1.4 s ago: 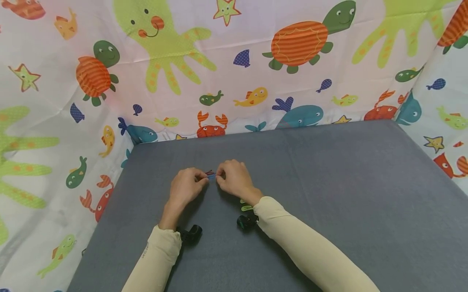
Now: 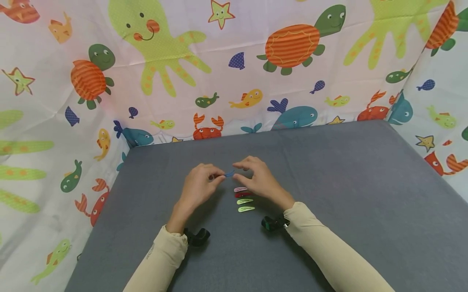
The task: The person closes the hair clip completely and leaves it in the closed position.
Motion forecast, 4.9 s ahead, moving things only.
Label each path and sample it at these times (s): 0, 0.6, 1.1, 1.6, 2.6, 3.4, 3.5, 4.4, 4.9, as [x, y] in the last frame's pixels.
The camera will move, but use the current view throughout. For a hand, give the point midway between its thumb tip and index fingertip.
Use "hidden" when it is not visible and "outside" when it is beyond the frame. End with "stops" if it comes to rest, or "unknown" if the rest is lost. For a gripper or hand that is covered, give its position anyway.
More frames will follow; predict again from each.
blue snap hair clip: [229, 175] [236, 176] stops
left hand: [227, 177] [234, 178] [237, 177] [238, 178] [238, 178] [238, 176] [238, 176] [235, 177] [235, 179]
right hand: [235, 171] [240, 176] [243, 177] stops

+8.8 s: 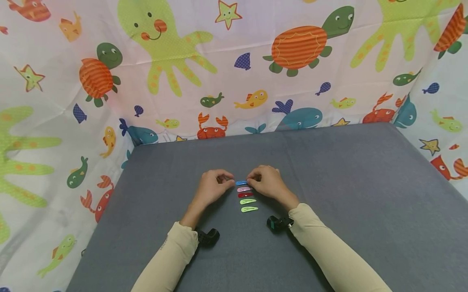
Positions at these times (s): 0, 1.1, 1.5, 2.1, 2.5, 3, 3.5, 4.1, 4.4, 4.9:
left hand: [236, 179] [206, 169] [205, 172] [205, 175] [205, 175] [206, 176] [206, 177] [207, 176] [209, 177] [212, 175]
right hand: [249, 181] [235, 173] [228, 172] [221, 173] [217, 174] [214, 174] [214, 174] [216, 174] [218, 174] [220, 173]

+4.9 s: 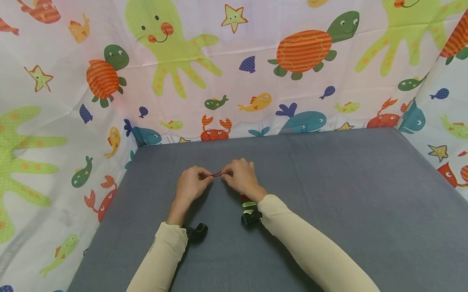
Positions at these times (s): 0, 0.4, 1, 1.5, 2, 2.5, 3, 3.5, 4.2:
red snap hair clip: [217, 174] [223, 173] [230, 176] [236, 177] [240, 176] [242, 175] stops
left hand: [215, 177] [220, 176] [227, 178] [233, 179] [237, 177] [240, 177] stops
right hand: [223, 175] [229, 175] [237, 177] [242, 178] [247, 178] stops

